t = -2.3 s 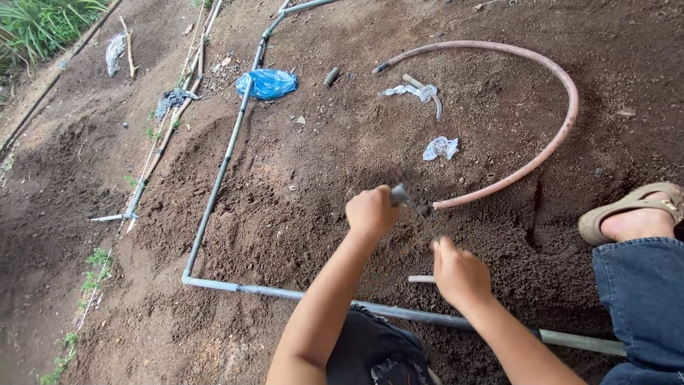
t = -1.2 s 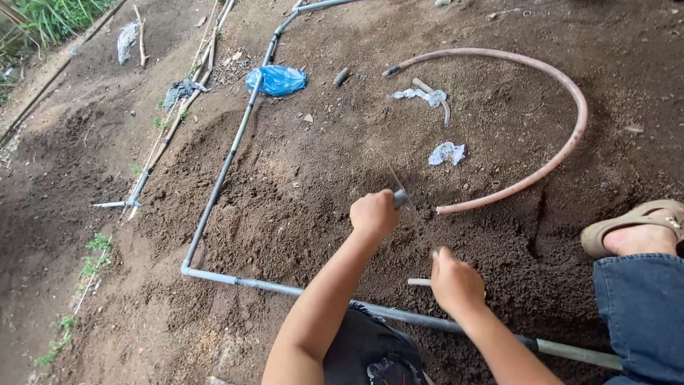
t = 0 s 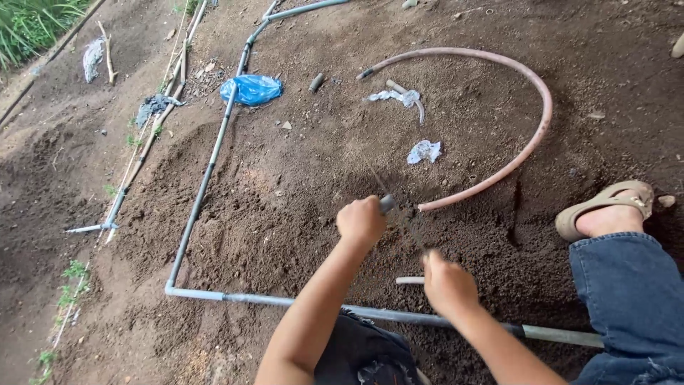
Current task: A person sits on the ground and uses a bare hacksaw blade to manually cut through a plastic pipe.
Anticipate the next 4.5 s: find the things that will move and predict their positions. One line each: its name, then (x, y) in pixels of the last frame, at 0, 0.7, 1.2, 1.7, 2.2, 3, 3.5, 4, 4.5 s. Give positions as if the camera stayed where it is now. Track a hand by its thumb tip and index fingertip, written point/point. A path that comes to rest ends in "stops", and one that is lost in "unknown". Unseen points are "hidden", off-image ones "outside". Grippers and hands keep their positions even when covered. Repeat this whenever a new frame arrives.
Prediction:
short gray plastic pipe: (386, 203) (411, 230) (417, 216) (404, 199) (394, 189) (393, 211) (378, 217) (359, 207) (344, 197)
hacksaw blade: (398, 209) (416, 221) (418, 202) (420, 206) (412, 206) (398, 207) (372, 191) (370, 211) (373, 218)
left hand: (384, 218)/(380, 217) (392, 230)/(392, 228) (406, 217)/(398, 222) (401, 206)/(386, 217) (388, 196)/(378, 202) (375, 215)/(373, 212) (364, 227)/(367, 225) (347, 221)/(345, 214) (345, 208)/(345, 205)
right hand: (428, 257)/(429, 258) (432, 252)/(432, 254) (429, 234)/(432, 242) (430, 240)/(433, 246) (457, 271)/(455, 266) (416, 243)/(422, 246) (395, 232)/(400, 237) (386, 236)/(390, 245) (393, 245)/(399, 252)

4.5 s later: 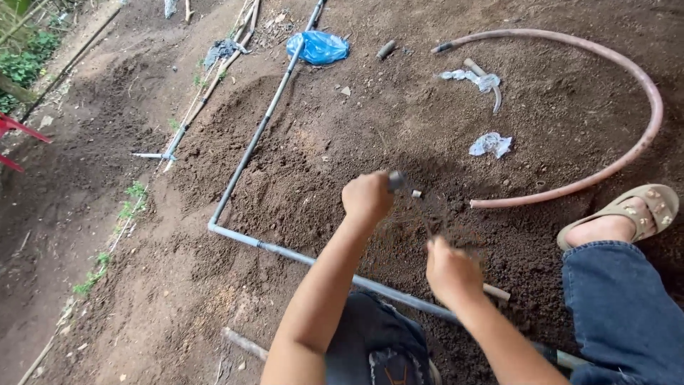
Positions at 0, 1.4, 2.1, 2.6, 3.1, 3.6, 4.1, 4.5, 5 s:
short gray plastic pipe: (394, 181) (426, 197) (449, 217) (447, 221) (449, 225) (431, 206) (435, 209) (438, 212) (418, 197)
hacksaw blade: (420, 210) (476, 222) (462, 196) (455, 200) (453, 178) (438, 201) (438, 189) (443, 189) (436, 213)
left hand: (394, 192)/(393, 189) (416, 202)/(407, 203) (439, 217)/(426, 220) (445, 218)/(426, 223) (430, 228)/(429, 227) (416, 217)/(416, 217) (415, 214)/(418, 211) (420, 216)/(420, 212) (410, 210)/(410, 209)
right hand: (435, 241)/(439, 250) (479, 295)/(474, 291) (475, 280)/(474, 267) (475, 279)/(472, 271) (464, 250)/(464, 260) (456, 251)/(455, 260) (451, 231)/(449, 242) (450, 228)/(449, 239) (447, 244)/(446, 255)

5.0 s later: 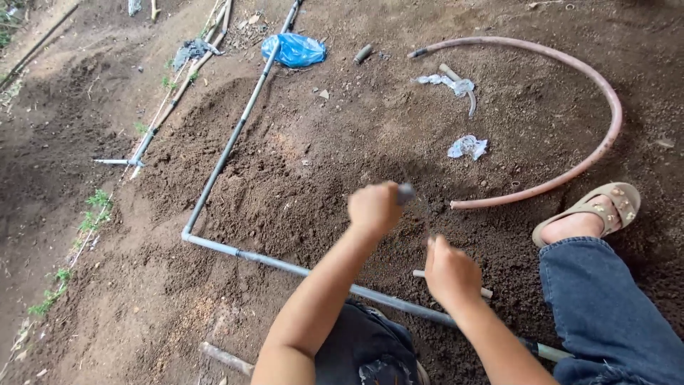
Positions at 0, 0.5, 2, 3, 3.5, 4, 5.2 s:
short gray plastic pipe: (404, 194) (398, 194) (415, 200) (430, 212) (405, 194) (404, 197) (455, 216)
hacksaw blade: (422, 209) (409, 199) (427, 207) (434, 187) (420, 210) (441, 209) (541, 212)
left hand: (397, 207)/(397, 205) (387, 198)/(385, 195) (408, 203)/(398, 214) (416, 208)/(410, 213) (398, 199)/(387, 206) (396, 202)/(385, 206) (468, 233)/(471, 195)
right hand: (433, 239)/(433, 249) (431, 250)/(432, 257) (438, 242)/(440, 252) (444, 238)/(447, 248) (452, 279)/(454, 278) (462, 279)/(460, 270) (553, 274)/(543, 274)

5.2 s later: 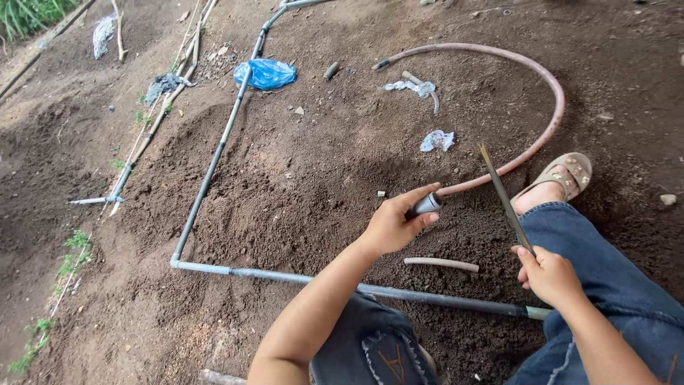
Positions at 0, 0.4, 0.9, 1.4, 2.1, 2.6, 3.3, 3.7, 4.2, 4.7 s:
short gray plastic pipe: (424, 205) (433, 189) (465, 202) (455, 221) (429, 213) (412, 207) (455, 155) (458, 169) (445, 181) (451, 213)
hacksaw blade: (504, 198) (534, 175) (523, 159) (557, 128) (521, 72) (482, 197) (466, 121) (455, 139) (451, 170) (452, 164)
left hand: (437, 219)/(437, 185) (442, 195)/(439, 170) (470, 202)/(471, 189) (463, 211)/(455, 218) (475, 242)/(470, 233) (422, 219)/(418, 202) (457, 171)/(447, 155) (455, 179)/(447, 165) (439, 196)/(429, 187) (437, 218)/(435, 208)
right hand: (523, 253)/(515, 255) (548, 236)/(531, 237) (543, 237)/(516, 238) (579, 216)/(539, 221) (567, 110)/(500, 131) (487, 165)/(456, 181) (484, 183)/(474, 190) (481, 207)/(476, 208) (469, 215)/(465, 223) (459, 223)/(457, 237)

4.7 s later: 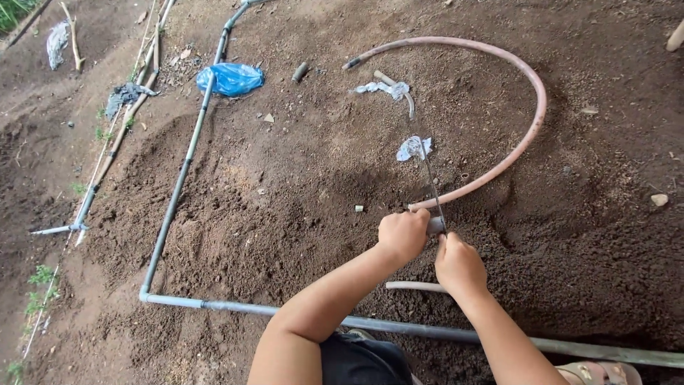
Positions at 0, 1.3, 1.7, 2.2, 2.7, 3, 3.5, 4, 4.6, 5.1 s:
short gray plastic pipe: (434, 226) (404, 203) (428, 220) (432, 226) (404, 201) (446, 239) (431, 220) (396, 195) (401, 196) (445, 226)
hacksaw blade: (431, 176) (430, 235) (440, 225) (441, 228) (427, 231) (449, 210) (441, 224) (428, 229) (433, 234) (451, 208)
left hand: (421, 233)/(417, 222) (398, 213)/(400, 212) (420, 221)/(412, 223) (417, 230)/(417, 227) (401, 207)/(396, 212) (436, 240)/(426, 242) (421, 221)/(415, 218) (396, 200)/(386, 204) (401, 197)/(390, 202) (431, 236)/(425, 230)
right hand: (443, 238)/(443, 251) (441, 273)/(443, 285) (442, 252)/(445, 267) (445, 259)/(446, 269) (440, 268)/(441, 280) (453, 254)/(455, 269) (447, 254)/(449, 265) (448, 275)/(449, 285) (456, 286)/(461, 280) (458, 246)/(461, 258)

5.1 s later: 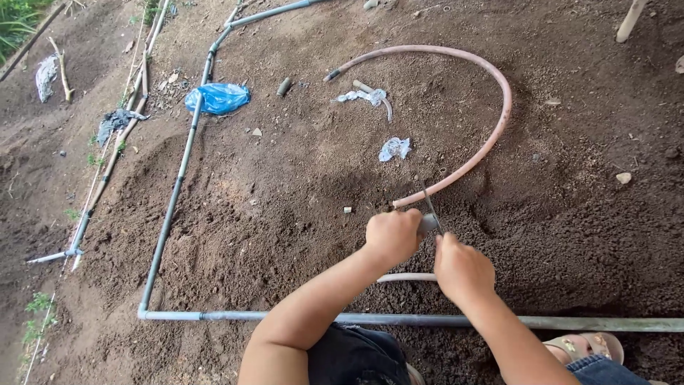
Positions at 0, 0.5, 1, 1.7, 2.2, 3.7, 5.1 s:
short gray plastic pipe: (426, 224) (421, 220) (416, 218) (410, 221) (410, 227) (408, 237) (407, 236)
hacksaw blade: (431, 205) (416, 189) (420, 203) (413, 209) (410, 199) (419, 235) hidden
left hand: (414, 233)/(408, 228) (410, 231)/(406, 226) (400, 220)/(399, 215) (397, 231)/(395, 228) (397, 230)/(395, 227) (392, 233)/(389, 233) (397, 236)/(400, 236)
right hand: (439, 241)/(443, 253) (431, 235)/(439, 247) (429, 236)/(435, 245) (423, 243)/(428, 246) (422, 248)/(427, 256) (424, 261)/(427, 263) (435, 266)/(436, 277)

